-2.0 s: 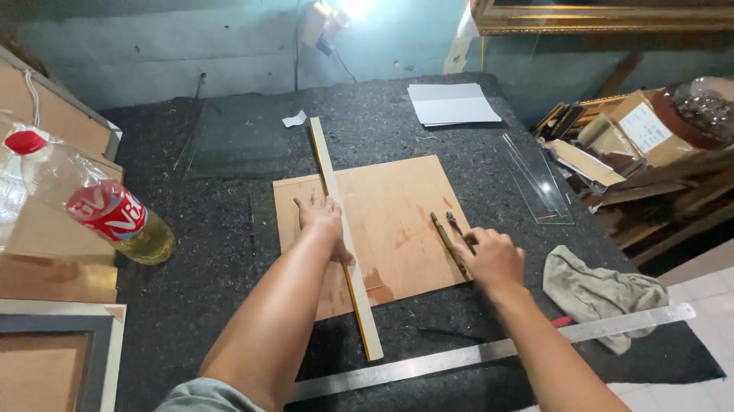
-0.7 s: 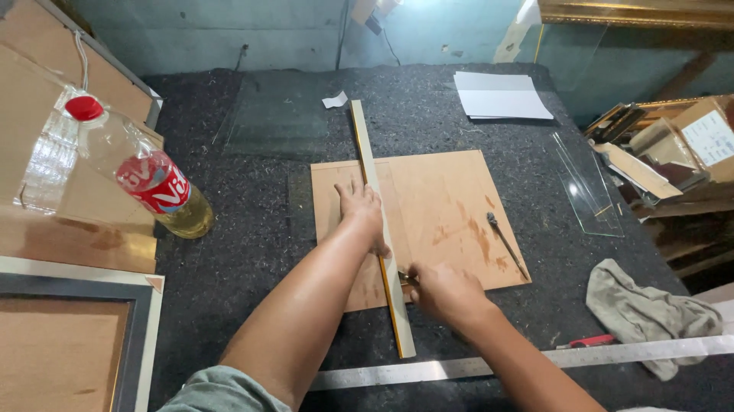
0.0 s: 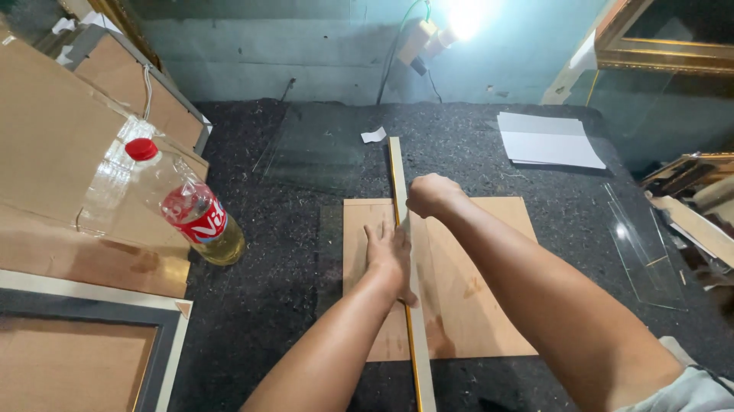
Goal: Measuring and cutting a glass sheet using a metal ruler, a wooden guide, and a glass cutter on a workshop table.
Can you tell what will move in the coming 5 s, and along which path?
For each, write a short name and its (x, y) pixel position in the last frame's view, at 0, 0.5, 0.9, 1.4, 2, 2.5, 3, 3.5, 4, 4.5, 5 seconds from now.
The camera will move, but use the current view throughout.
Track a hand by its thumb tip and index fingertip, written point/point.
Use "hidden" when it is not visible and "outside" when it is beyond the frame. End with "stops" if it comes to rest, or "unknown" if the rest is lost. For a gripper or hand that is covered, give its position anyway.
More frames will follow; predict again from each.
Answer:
brass-handled glass cutter: (433, 331) (436, 351) (436, 341) hidden hidden (437, 344) (435, 343) (434, 342) (432, 341) hidden hidden
left hand: (411, 271)/(410, 239) (418, 312)/(407, 237) (413, 289)/(410, 244) (400, 266)/(413, 247) (407, 275)/(409, 243) (415, 310)/(407, 245) (403, 279)/(407, 245) (412, 287)/(407, 244) (406, 288)/(408, 247) (403, 267)/(408, 244) (399, 268)/(407, 245)
right hand: (416, 209)/(417, 201) (443, 372)/(432, 361) (441, 347)/(446, 340) (418, 218)/(419, 206) (416, 237)/(419, 229) (448, 358)/(450, 345) (417, 219)/(422, 216) (427, 319)/(432, 310) (437, 352)/(439, 341) (410, 202)/(408, 197) (407, 204)/(409, 200)

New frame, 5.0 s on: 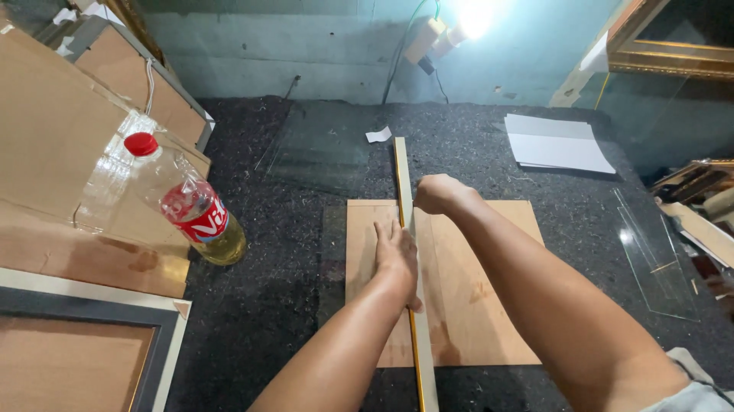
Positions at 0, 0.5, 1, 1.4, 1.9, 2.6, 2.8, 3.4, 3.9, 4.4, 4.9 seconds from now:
wooden guide strip: (413, 277) (414, 276) (413, 276) (414, 276) (414, 274) (415, 272) (416, 253) (475, 236) stops
brass-handled glass cutter: hidden hidden hidden hidden hidden (441, 361) (460, 349) (497, 341) (529, 335) stops
left hand: (409, 267)/(417, 243) (407, 272)/(417, 242) (405, 285)/(415, 241) (412, 306)/(413, 241) (417, 283)/(416, 243) (429, 319)/(416, 266) (424, 296)/(402, 277) (334, 326)/(307, 318) (339, 320)/(338, 312) (331, 309)/(337, 303) (331, 311)/(336, 303)
right hand: (415, 203)/(417, 199) (417, 203)/(425, 200) (425, 202)/(426, 198) (428, 208)/(426, 198) (437, 314)/(434, 311) (408, 406)/(449, 381) (437, 391)/(458, 375) (491, 346)/(508, 312) (458, 325)/(454, 312) (450, 327)/(445, 318) (445, 328)/(439, 324)

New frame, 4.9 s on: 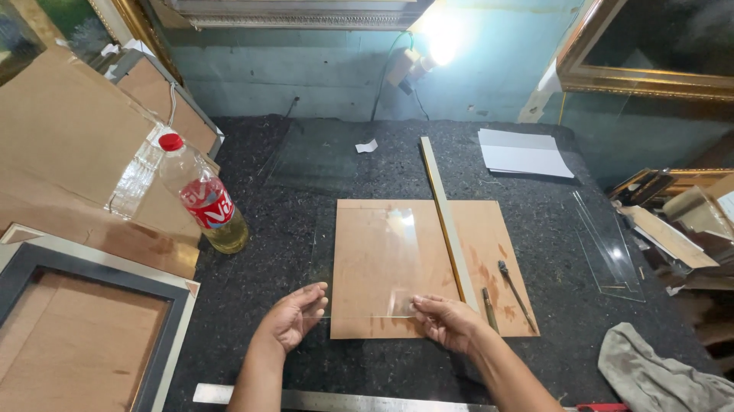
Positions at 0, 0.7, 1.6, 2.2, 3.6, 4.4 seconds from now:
clear glass sheet: (365, 261) (362, 267) (359, 264) (359, 264) (366, 265) (391, 258)
narrow glass offcut strip: hidden (439, 242) (669, 260) (680, 223) (623, 249) (623, 249)
left hand: (319, 289)/(324, 285) (319, 296)/(312, 302) (435, 272)/(427, 286) (519, 273)/(507, 294) (333, 309)/(309, 306) (400, 268)/(389, 268)
right hand: (416, 302)/(412, 300) (441, 293)/(442, 298) (622, 313)/(617, 302) (635, 277)/(634, 271) (421, 314)/(413, 306) (435, 243)/(418, 252)

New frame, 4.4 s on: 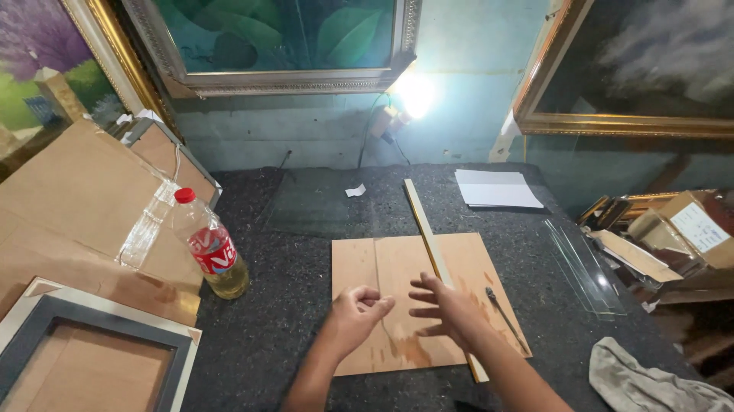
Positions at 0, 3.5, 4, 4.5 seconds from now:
right hand: (422, 272)/(409, 283) (501, 136)/(500, 151) (500, 137)/(495, 150) (429, 165)/(420, 171)

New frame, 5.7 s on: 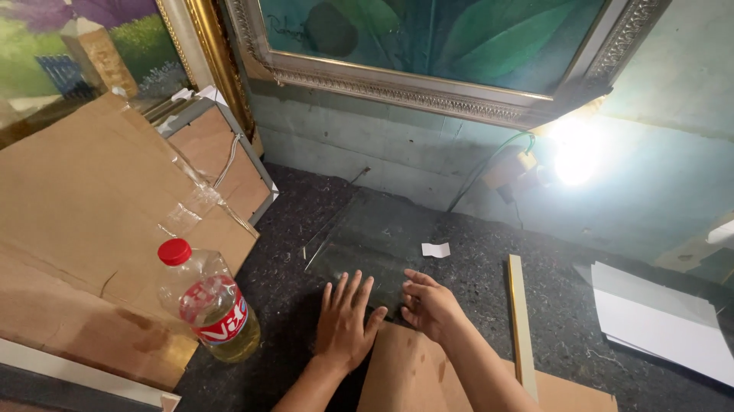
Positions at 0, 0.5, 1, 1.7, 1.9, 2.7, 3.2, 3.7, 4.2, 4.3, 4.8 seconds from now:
clear glass sheet: (367, 252) (394, 302) outside outside outside outside outside outside outside outside outside
plywood board: (459, 383) (459, 383) (459, 383) outside outside outside outside outside outside outside outside
left hand: (384, 309)/(372, 279) (296, 398)/(302, 367) outside outside outside outside outside outside outside outside outside
right hand: (406, 284)/(405, 271) (465, 361)/(456, 341) outside outside outside outside outside outside outside outside outside

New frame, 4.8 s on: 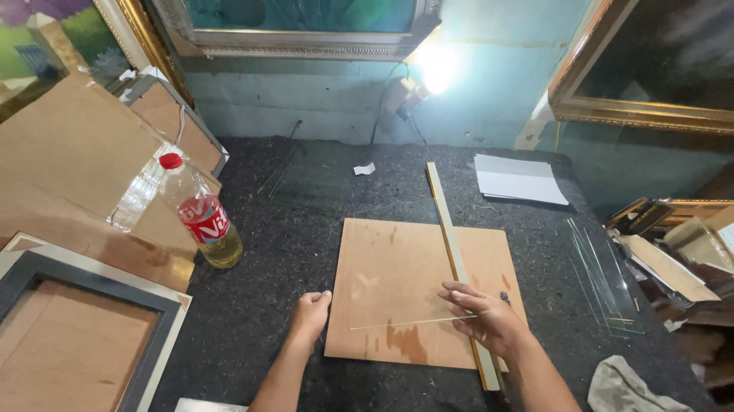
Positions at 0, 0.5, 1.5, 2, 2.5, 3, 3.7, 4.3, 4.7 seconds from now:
wooden guide strip: (458, 268) (458, 268) (452, 251) (454, 255) (456, 255) (454, 253) (429, 267) (477, 259) (479, 269)
clear glass sheet: (411, 272) (406, 269) (394, 272) (395, 273) (392, 273) (392, 273) (391, 273) (394, 274) (396, 277)
left hand: (327, 293)/(327, 309) (338, 277)/(345, 273) (339, 293)/(322, 267) (393, 326)/(390, 293) (415, 336)/(407, 302) (415, 338)/(406, 302) (413, 341)/(408, 305) (413, 342)/(407, 307) (410, 355)/(407, 345)
right hand: (454, 295)/(445, 285) (449, 291)/(440, 283) (463, 301)/(469, 286) (470, 328)/(482, 304) (447, 340)/(434, 314) (472, 336)/(475, 305) (418, 340)/(438, 312) (482, 332)/(490, 316) (454, 402)/(460, 392)

